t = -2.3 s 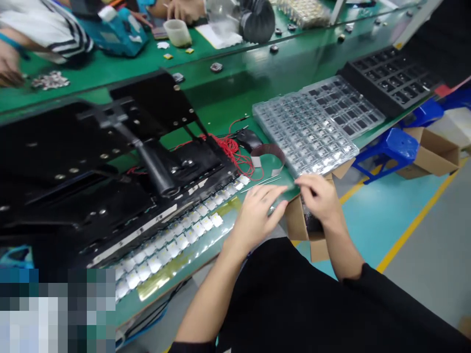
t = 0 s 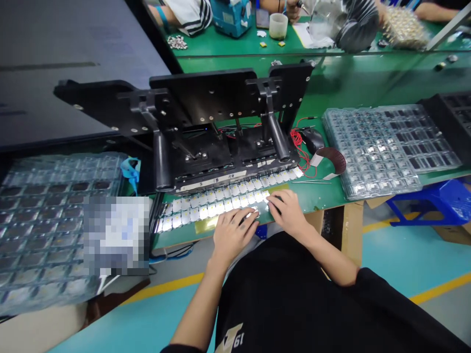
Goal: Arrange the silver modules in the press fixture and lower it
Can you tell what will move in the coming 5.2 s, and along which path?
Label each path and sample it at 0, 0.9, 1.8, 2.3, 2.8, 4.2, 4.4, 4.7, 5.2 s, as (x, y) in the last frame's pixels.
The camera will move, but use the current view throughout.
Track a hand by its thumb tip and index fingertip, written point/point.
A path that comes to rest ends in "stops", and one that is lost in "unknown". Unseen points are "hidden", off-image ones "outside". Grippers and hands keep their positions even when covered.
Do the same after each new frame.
small silver module: (267, 201) (255, 210) stops
small silver module: hidden (365, 191) (288, 220) (240, 218) stops
small silver module: hidden (393, 165) (361, 186) (265, 209) stops
small silver module: hidden hidden hidden hidden hidden hidden (405, 192) (250, 226) (227, 224)
small silver module: hidden hidden hidden hidden hidden (395, 163) (404, 159) (316, 196) (270, 208)
left hand: (256, 221)/(258, 213) (359, 198)/(365, 193) (285, 220)/(286, 218) (237, 222)/(240, 214) (240, 222)/(241, 215) (398, 157)/(386, 154) (395, 194)/(399, 187) (253, 230)/(254, 224) (223, 226)/(225, 220)
right hand: (270, 204)/(265, 199) (397, 168)/(390, 161) (359, 186)/(356, 180) (266, 214)/(264, 207) (265, 216)/(261, 212) (386, 162)/(388, 158) (403, 158)/(404, 155) (323, 200)/(321, 190) (273, 211)/(271, 202)

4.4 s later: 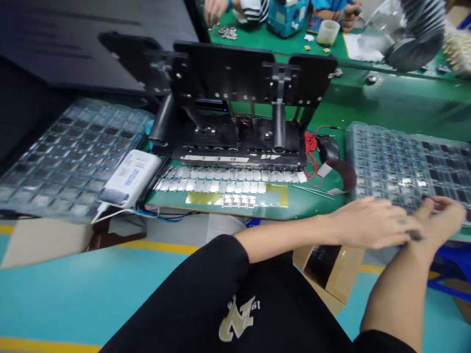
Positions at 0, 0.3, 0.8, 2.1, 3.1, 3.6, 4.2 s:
small silver module: (415, 235) (233, 213) (215, 205) stops
small silver module: (428, 200) (309, 206) (260, 204) stops
long metal tweezers: (314, 191) (314, 191) (314, 191) (310, 191) hidden (252, 209) (242, 207)
red sticker sheet with white ends: (343, 175) (343, 175) (343, 175) (343, 175) (249, 270) (221, 261) (210, 268)
left hand: (401, 234)/(410, 228) (234, 218)/(237, 213) (211, 206)/(214, 201) (215, 209)/(219, 199) (236, 258)/(242, 225) (226, 220)/(229, 215) (220, 217)/(221, 216)
right hand: (427, 199)/(431, 196) (316, 213)/(317, 202) (263, 208)/(264, 199) (308, 192)/(308, 188) unknown

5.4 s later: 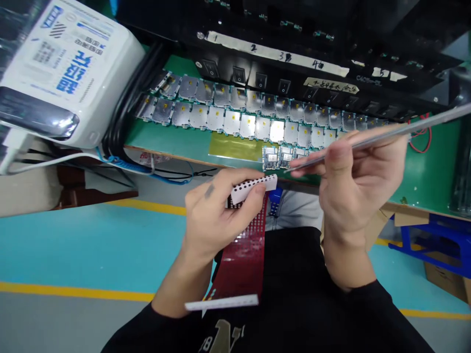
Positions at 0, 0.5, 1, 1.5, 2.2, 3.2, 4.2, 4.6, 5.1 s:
long metal tweezers: (383, 136) (338, 97) (337, 102) (341, 112) (442, 208) (344, 187) (403, 166) (396, 169) (394, 175)
red sticker sheet with white ends: (241, 255) (233, 235) (234, 232) (234, 232) (253, 263) (287, 243) (288, 247) (288, 248) (290, 251)
left hand: (261, 183)/(263, 176) (268, 187)/(271, 180) (268, 185)/(271, 179) (269, 185)/(271, 180) (287, 194)/(285, 184) (302, 190)/(296, 194) (299, 188)/(293, 192) stops
right hand: (328, 133)/(336, 144) (295, 110)/(306, 118) (291, 119)/(299, 120) (290, 127)/(298, 124) (368, 203)/(390, 201) (311, 191)/(309, 196) (331, 180)/(352, 174) (322, 183)/(347, 179) (320, 186)/(341, 184)

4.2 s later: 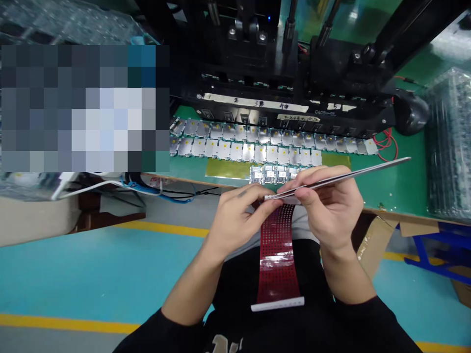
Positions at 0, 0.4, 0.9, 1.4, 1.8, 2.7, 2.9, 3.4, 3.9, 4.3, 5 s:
long metal tweezers: (339, 177) (337, 180) (336, 184) (319, 136) (317, 135) (317, 145) (320, 144) (368, 170) (398, 224) (404, 221) (333, 139)
red sticker sheet with white ends: (277, 257) (277, 257) (279, 260) (240, 232) (251, 239) (253, 240) (251, 240) (252, 233) (295, 273) (297, 271) (267, 242)
left hand: (279, 200)/(274, 204) (278, 200)/(275, 204) (277, 201)/(273, 205) (270, 201)/(269, 196) (272, 199)/(271, 196) (272, 200)/(271, 194) (272, 199)/(271, 195) (269, 203)/(269, 197) (290, 208)/(292, 206) (294, 208)/(296, 207) (290, 205)/(286, 198)
right hand: (293, 191)/(306, 185) (289, 194)/(303, 189) (288, 197)/(300, 193) (284, 147)/(292, 150) (282, 149)/(290, 150) (279, 159)/(286, 157) (281, 157)/(286, 156) (301, 171)/(312, 165) (316, 225)/(339, 211) (323, 223)/(345, 211) (297, 150)/(305, 154)

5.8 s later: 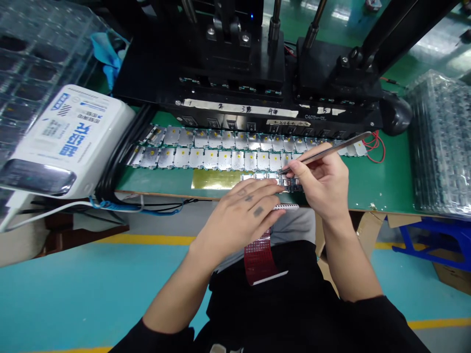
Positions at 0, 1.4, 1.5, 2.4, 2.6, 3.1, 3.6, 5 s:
long metal tweezers: (327, 151) (421, 243) (419, 243) (340, 152) (340, 152) (342, 162) (342, 161) (405, 223)
red sticker sheet with white ends: (258, 255) (298, 287) (297, 283) (266, 256) (266, 256) (265, 255) (265, 256) (291, 273)
left hand: (284, 211)/(281, 203) (295, 218)/(295, 219) (294, 217)/(293, 219) (292, 210)/(286, 206) (292, 210)/(286, 205) (291, 210)/(285, 206) (291, 210)/(286, 205) (294, 213)/(292, 213)
right hand: (289, 164)/(294, 164) (325, 245)/(358, 228) (327, 242)/(358, 231) (303, 162)/(313, 161) (303, 162)/(313, 162) (303, 170)/(311, 169) (305, 168)/(313, 169) (339, 227)/(365, 218)

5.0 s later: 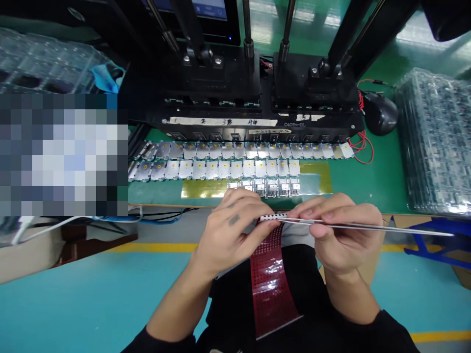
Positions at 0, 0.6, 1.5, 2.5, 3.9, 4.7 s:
long metal tweezers: (364, 227) (366, 199) (333, 156) (338, 169) (390, 223) (345, 156)
red sticker sheet with white ends: (269, 278) (274, 256) (264, 259) (261, 260) (290, 280) (277, 257)
left hand: (275, 218)/(274, 218) (280, 214)/(278, 211) (289, 217)/(284, 211) (289, 217)/(283, 210) (291, 221)/(290, 220) (298, 218)/(293, 214)
right hand: (308, 231)/(327, 223) (321, 196)/(336, 196) (299, 167)/(306, 169) (298, 175)/(303, 174) (341, 223)/(356, 219) (311, 165)/(320, 167)

